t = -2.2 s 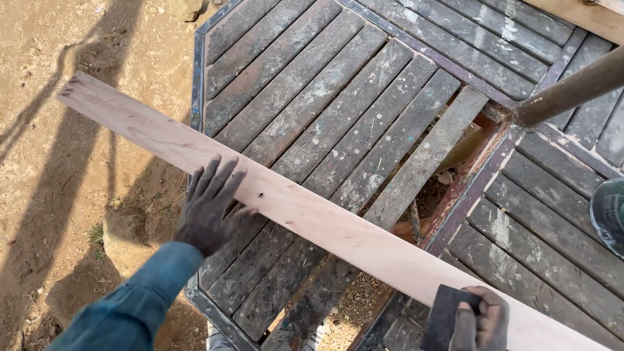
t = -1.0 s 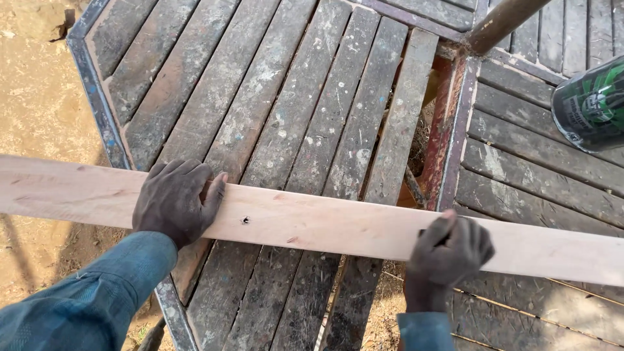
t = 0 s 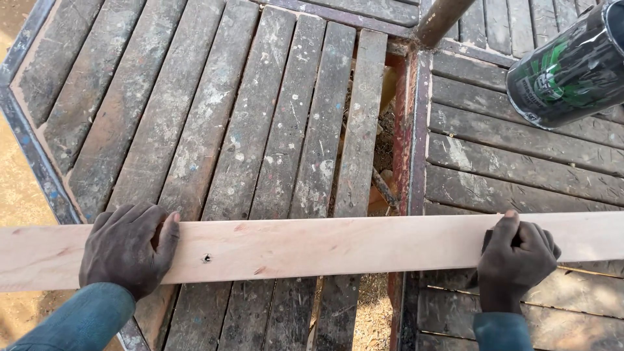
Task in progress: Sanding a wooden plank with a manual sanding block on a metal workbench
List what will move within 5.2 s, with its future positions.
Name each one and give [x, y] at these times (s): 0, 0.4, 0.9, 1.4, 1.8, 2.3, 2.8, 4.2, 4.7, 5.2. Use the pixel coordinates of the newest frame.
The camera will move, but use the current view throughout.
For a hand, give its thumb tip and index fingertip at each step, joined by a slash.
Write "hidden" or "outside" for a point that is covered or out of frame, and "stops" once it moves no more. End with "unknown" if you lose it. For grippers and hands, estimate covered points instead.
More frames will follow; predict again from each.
dark sandpaper sanding block: [491, 242] [462, 231] [335, 250] [458, 255] [514, 260] [483, 254] hidden [302, 253] [350, 239] [352, 234]
left hand: [175, 220]/[168, 227] [171, 221]/[166, 228] [168, 224]/[162, 234] [166, 223]/[158, 235] [163, 221]/[159, 230] stops
right hand: [516, 214]/[503, 240] [460, 207]/[462, 203] [331, 226]/[335, 212] [492, 245]/[490, 234] [554, 261]/[547, 247] [527, 252]/[485, 244] [341, 239]/[334, 250] [316, 219]/[309, 227] [360, 208]/[361, 214] [354, 200]/[362, 200]

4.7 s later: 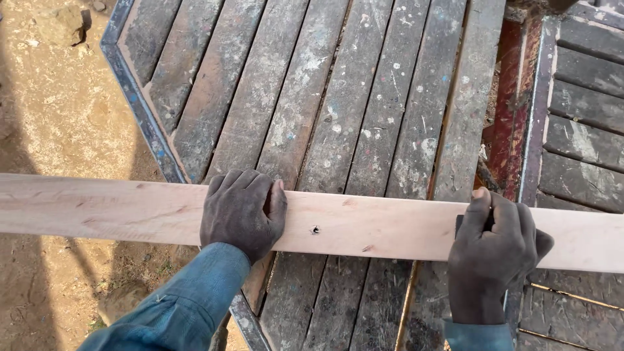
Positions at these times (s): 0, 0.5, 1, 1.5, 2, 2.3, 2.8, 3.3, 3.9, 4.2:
dark sandpaper sanding block: [466, 226] [465, 221] [412, 229] [391, 217] [324, 220] [362, 262] [346, 244] [327, 223] hidden hidden
left hand: [279, 185]/[270, 198] [277, 185]/[269, 198] [277, 184]/[269, 197] [279, 184]/[273, 194] [283, 180]/[275, 189] [348, 215]/[333, 180] [357, 221]/[334, 197] [334, 224]/[323, 184] [351, 188]/[341, 208] [285, 194]/[279, 215]
right hand: [484, 194]/[481, 201] [475, 184]/[477, 185] [416, 196]/[421, 194] [398, 186]/[402, 182] [320, 186]/[326, 174] [351, 180]/[330, 163] [414, 175]/[416, 199] [419, 173]/[418, 194] [423, 173]/[430, 200] [423, 173]/[430, 200]

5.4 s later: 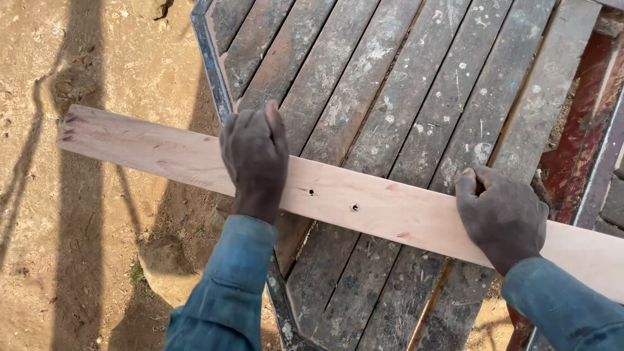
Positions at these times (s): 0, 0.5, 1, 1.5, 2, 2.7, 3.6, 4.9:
dark sandpaper sanding block: hidden hidden [360, 207] hidden hidden [259, 190] hidden [163, 149]
left hand: [275, 109]/[272, 139] [289, 100]/[283, 128] [375, 123]/[361, 148] [456, 157]/[432, 177] [472, 161]/[447, 175] [327, 120]/[309, 142] [404, 153]/[366, 150] [129, 100]/[126, 101]
right hand: [471, 173]/[468, 198] [473, 175]/[473, 204] [474, 175]/[472, 198] [472, 175]/[469, 188] [502, 190]/[485, 203] [508, 190]/[495, 191] [428, 165]/[424, 166] [430, 168]/[419, 168]

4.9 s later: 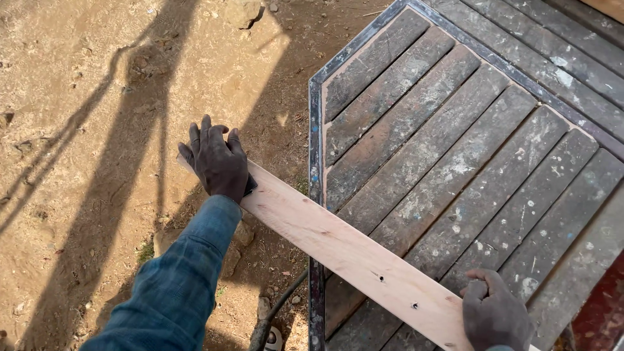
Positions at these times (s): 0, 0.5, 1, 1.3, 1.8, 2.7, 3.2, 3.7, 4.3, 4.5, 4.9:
dark sandpaper sanding block: [246, 183] [354, 298] [351, 290] [364, 288] [448, 311] [483, 342] [474, 344] outside outside [374, 294] outside
left hand: [234, 137]/[230, 135] [359, 229]/[358, 223] [356, 222]/[353, 217] [366, 226]/[364, 221] [308, 264]/[276, 243] [316, 256]/[303, 241] [322, 262]/[291, 242] [320, 256]/[294, 236] [320, 257]/[303, 244] [321, 254]/[311, 255] [319, 255]/[311, 256]
right hand: [479, 284]/[465, 275] [461, 305]/[461, 279] outside/[580, 350] [407, 338]/[403, 282] [463, 320]/[451, 262] [484, 339]/[485, 323] [469, 322]/[470, 321] [416, 311]/[444, 325] [431, 317]/[458, 344] [355, 260]/[378, 279] [432, 305]/[457, 335]

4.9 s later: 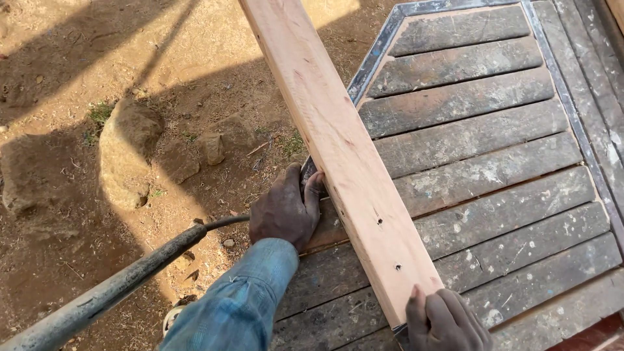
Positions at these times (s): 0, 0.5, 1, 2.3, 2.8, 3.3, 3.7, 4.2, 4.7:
dark sandpaper sanding block: [404, 335] [408, 340] [420, 347] [392, 235] [400, 250] [419, 294] [394, 234] [373, 187] [353, 214]
right hand: [410, 279]/[418, 322] [425, 283]/[429, 328] [433, 288]/[437, 333] [407, 189]/[406, 222] [415, 205]/[412, 239] [441, 245]/[431, 274] [416, 189]/[407, 219] [387, 137]/[387, 167] [361, 163]/[369, 194]

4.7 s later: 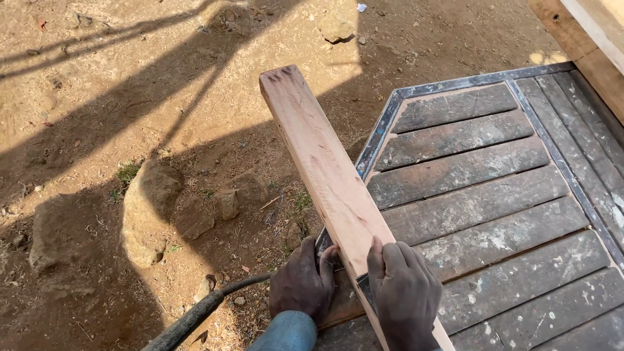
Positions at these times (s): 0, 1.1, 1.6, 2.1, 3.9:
dark sandpaper sanding block: [369, 288] [360, 260] [359, 290] [359, 276] [508, 347]
right hand: [374, 236]/[383, 267] [367, 212]/[373, 240] [371, 238]/[376, 268] [367, 228]/[374, 257] [526, 293]/[518, 314]

